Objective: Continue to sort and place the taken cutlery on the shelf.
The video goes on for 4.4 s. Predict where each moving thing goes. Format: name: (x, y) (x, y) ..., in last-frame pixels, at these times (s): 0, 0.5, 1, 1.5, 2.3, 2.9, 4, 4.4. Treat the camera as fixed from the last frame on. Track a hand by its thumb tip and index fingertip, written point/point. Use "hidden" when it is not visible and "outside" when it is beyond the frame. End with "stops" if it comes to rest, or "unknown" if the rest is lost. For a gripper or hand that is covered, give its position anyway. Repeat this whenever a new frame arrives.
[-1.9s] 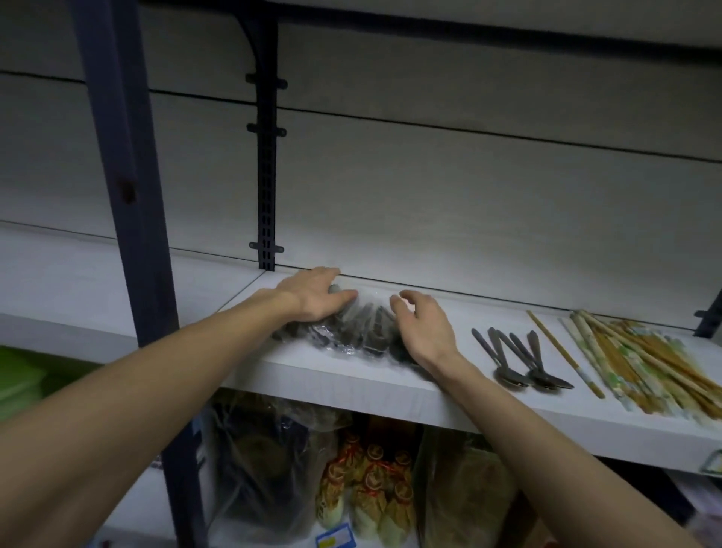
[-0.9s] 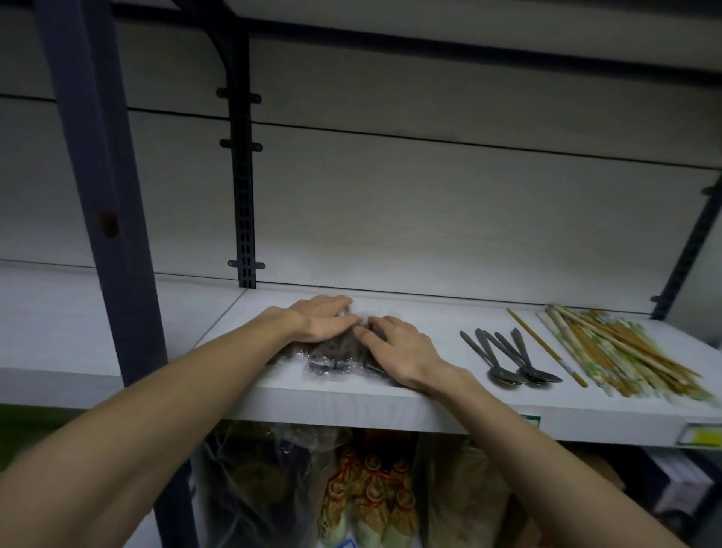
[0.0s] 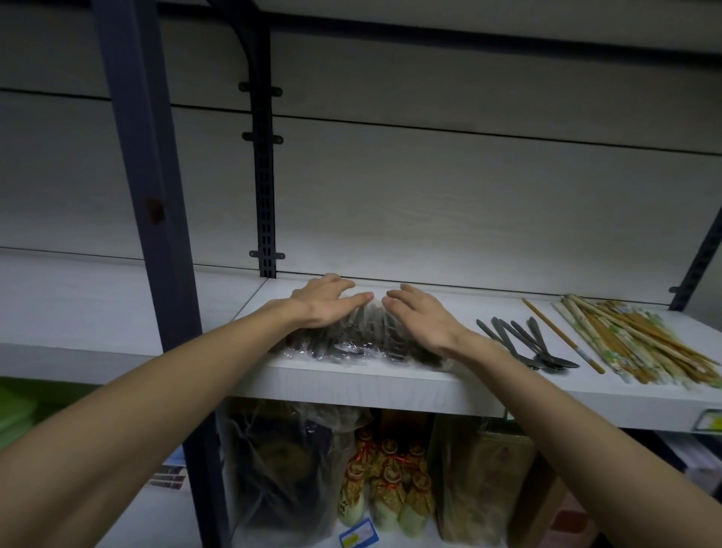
bunch of plastic-wrapped black spoons: (361, 337) (364, 339) (361, 342) (363, 341) (366, 330) (360, 329) (331, 328) (331, 328)
neat stack of metal spoons: (510, 348) (510, 348) (510, 348) (510, 348) (510, 348) (510, 348) (510, 327) (512, 333)
left hand: (372, 292)/(352, 282) (366, 312)/(346, 290) (366, 312)/(346, 296) (373, 324)/(345, 304) (346, 314)/(329, 298) (312, 317)/(325, 317) (548, 368)/(521, 370) (547, 363)/(517, 364)
right hand: (384, 299)/(388, 293) (372, 302)/(387, 304) (360, 297)/(371, 307) (377, 312)/(391, 310) (415, 342)/(410, 328) (402, 319)/(413, 322) (551, 367)/(555, 369) (548, 361)/(547, 359)

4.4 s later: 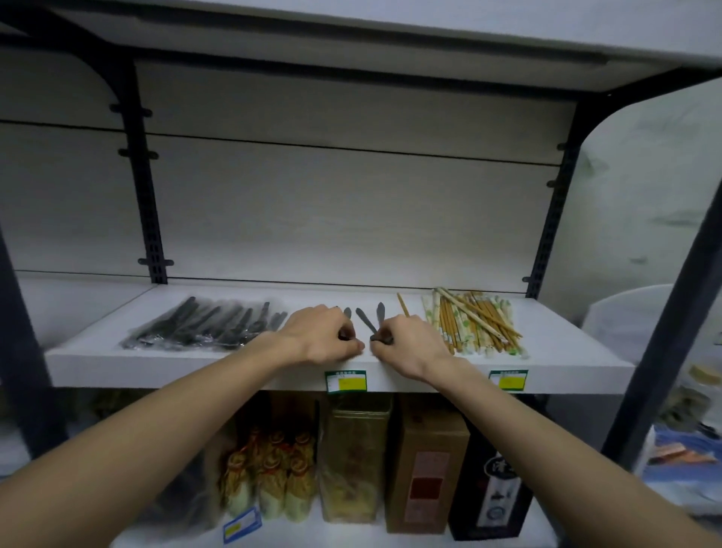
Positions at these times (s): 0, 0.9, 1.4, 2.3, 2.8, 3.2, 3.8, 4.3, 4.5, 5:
neat stack of metal spoons: (346, 319) (332, 319) (330, 323) (326, 329) stops
fanned stack of metal spoons: (378, 331) (358, 329) (346, 330) (356, 332) stops
bunch of green-printed wrapped chopsticks: (472, 320) (472, 320) (472, 320) (463, 317) (457, 321) (453, 322) (450, 323) (456, 303) (479, 294) (527, 326)
left hand: (364, 341)/(348, 345) (334, 346)/(329, 347) (318, 343)/(307, 343) (451, 317)/(431, 319) (447, 319)/(432, 319) (441, 323)/(428, 324) (439, 317)/(426, 323) (439, 303)/(435, 320) (457, 297)/(454, 309) (533, 315)/(523, 319)
right hand: (372, 340)/(379, 340) (361, 338)/(360, 343) (339, 340)/(348, 345) (472, 313)/(489, 325) (468, 304)/(480, 315) (455, 316)/(476, 316) (450, 319)/(470, 320) (481, 301)/(479, 313) (506, 295)/(502, 307) (546, 322)/(566, 334)

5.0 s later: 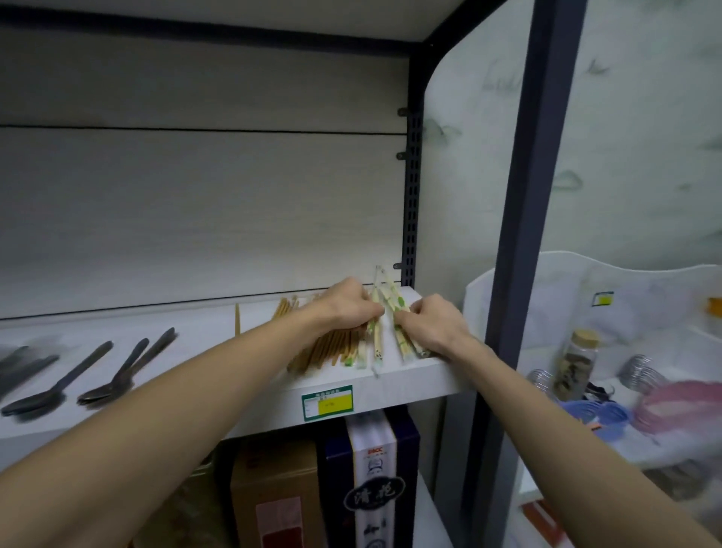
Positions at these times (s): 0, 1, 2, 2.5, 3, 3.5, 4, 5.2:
bunch of green-printed wrapped chopsticks: (386, 322) (385, 328) (388, 329) (386, 329) (376, 330) (375, 331) (380, 331) (381, 343)
bunch of brown wooden chopsticks: (325, 348) (325, 348) (325, 348) (325, 348) (325, 348) (325, 348) (325, 348) (300, 335)
left hand: (381, 310)/(365, 317) (370, 320)/(349, 321) (379, 310)/(373, 309) (373, 313)/(375, 318) (361, 313)/(370, 314) (369, 317)/(369, 316) (366, 324)/(364, 323) (291, 319)/(285, 318)
right hand: (396, 315)/(415, 327) (407, 313)/(413, 325) (396, 318)/(388, 316) (399, 318)/(387, 317) (381, 321)/(374, 315) (378, 324)/(373, 315) (378, 322)/(378, 318) (318, 326)/(331, 328)

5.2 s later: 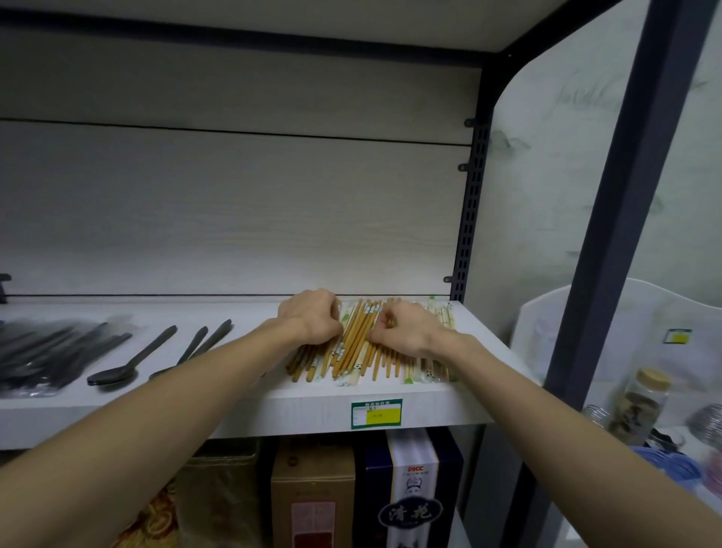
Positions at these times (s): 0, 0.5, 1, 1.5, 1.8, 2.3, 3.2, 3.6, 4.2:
bunch of green-printed wrapped chopsticks: (433, 356) (433, 356) (433, 356) (433, 356) (433, 356) (439, 342) (436, 346) stops
bunch of brown wooden chopsticks: (354, 341) (345, 342) (333, 338) (318, 337) (338, 333) stops
left hand: (340, 323)/(335, 322) (347, 326)/(335, 330) (337, 329)/(328, 336) (342, 319)/(330, 328) (337, 304)/(331, 318) (428, 314)/(427, 322) (429, 323)/(416, 336) (433, 332)/(422, 316) (431, 337)/(427, 327)
right hand: (368, 333)/(380, 337) (359, 335)/(378, 336) (357, 340)/(376, 322) (354, 334)/(370, 330) (362, 304)/(377, 315) (455, 325)/(459, 336) (455, 323)/(454, 338) (439, 331)/(436, 335) (443, 332)/(434, 333)

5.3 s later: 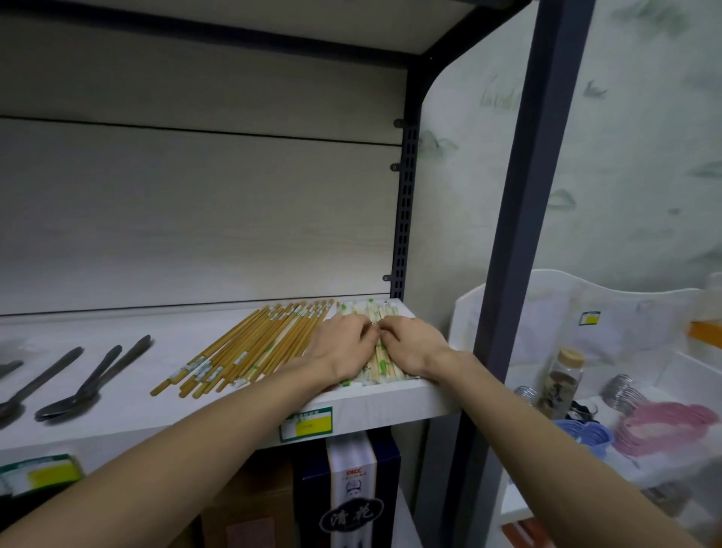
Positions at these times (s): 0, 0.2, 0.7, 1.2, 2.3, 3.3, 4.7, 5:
bunch of green-printed wrapped chopsticks: (376, 348) (375, 348) (372, 347) (376, 348) (374, 348) (376, 349) (376, 328) (376, 328)
bunch of brown wooden chopsticks: (254, 346) (254, 346) (254, 346) (254, 346) (254, 346) (254, 346) (210, 354) (196, 355)
left hand: (375, 322)/(368, 336) (372, 326)/(362, 341) (370, 340)/(365, 343) (368, 324)/(357, 338) (369, 332)/(353, 346) (370, 328)/(370, 329) (259, 334)/(249, 332) (257, 338)/(244, 332)
right hand: (384, 329)/(377, 332) (379, 331)/(381, 342) (381, 334)/(375, 331) (380, 335)/(379, 327) (389, 333)/(379, 331) (389, 332)/(381, 328) (271, 337)/(282, 337) (268, 333)/(273, 340)

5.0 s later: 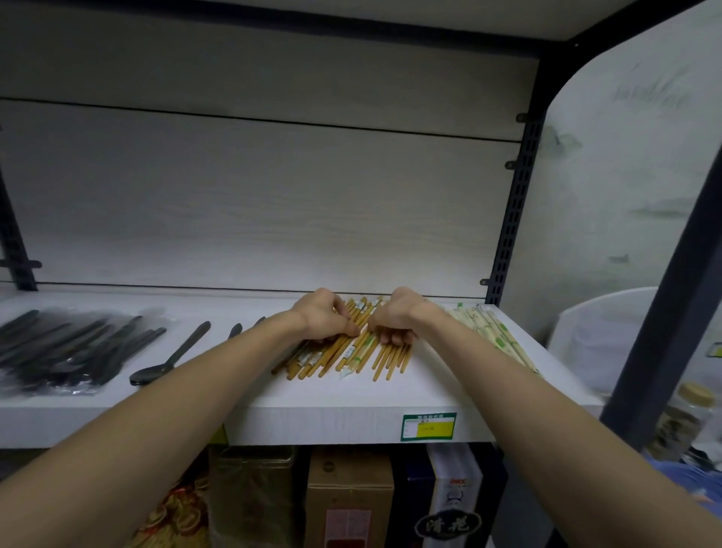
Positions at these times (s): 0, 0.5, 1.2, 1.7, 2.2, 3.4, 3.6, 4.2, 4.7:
bunch of green-printed wrapped chopsticks: (494, 337) (494, 337) (491, 358) (479, 359) (474, 359) (491, 336) stops
bunch of brown wooden chopsticks: (347, 345) (335, 340) (374, 353) (365, 341) (388, 346) (363, 342) (364, 343) (366, 345) (344, 345)
left hand: (362, 331)/(349, 324) (354, 329)/(340, 321) (420, 322)/(417, 321) (416, 328)/(411, 321) (388, 311)/(375, 315) (364, 316)/(339, 306) (361, 316)/(339, 304) (359, 319)/(333, 305) (337, 316)/(309, 315)
right hand: (374, 327)/(381, 335) (358, 334)/(376, 336) (456, 327)/(479, 336) (442, 345)/(449, 351) (434, 322)/(438, 328) (376, 317)/(397, 330) (379, 316)/(396, 332) (371, 323)/(397, 337) (370, 332)/(391, 335)

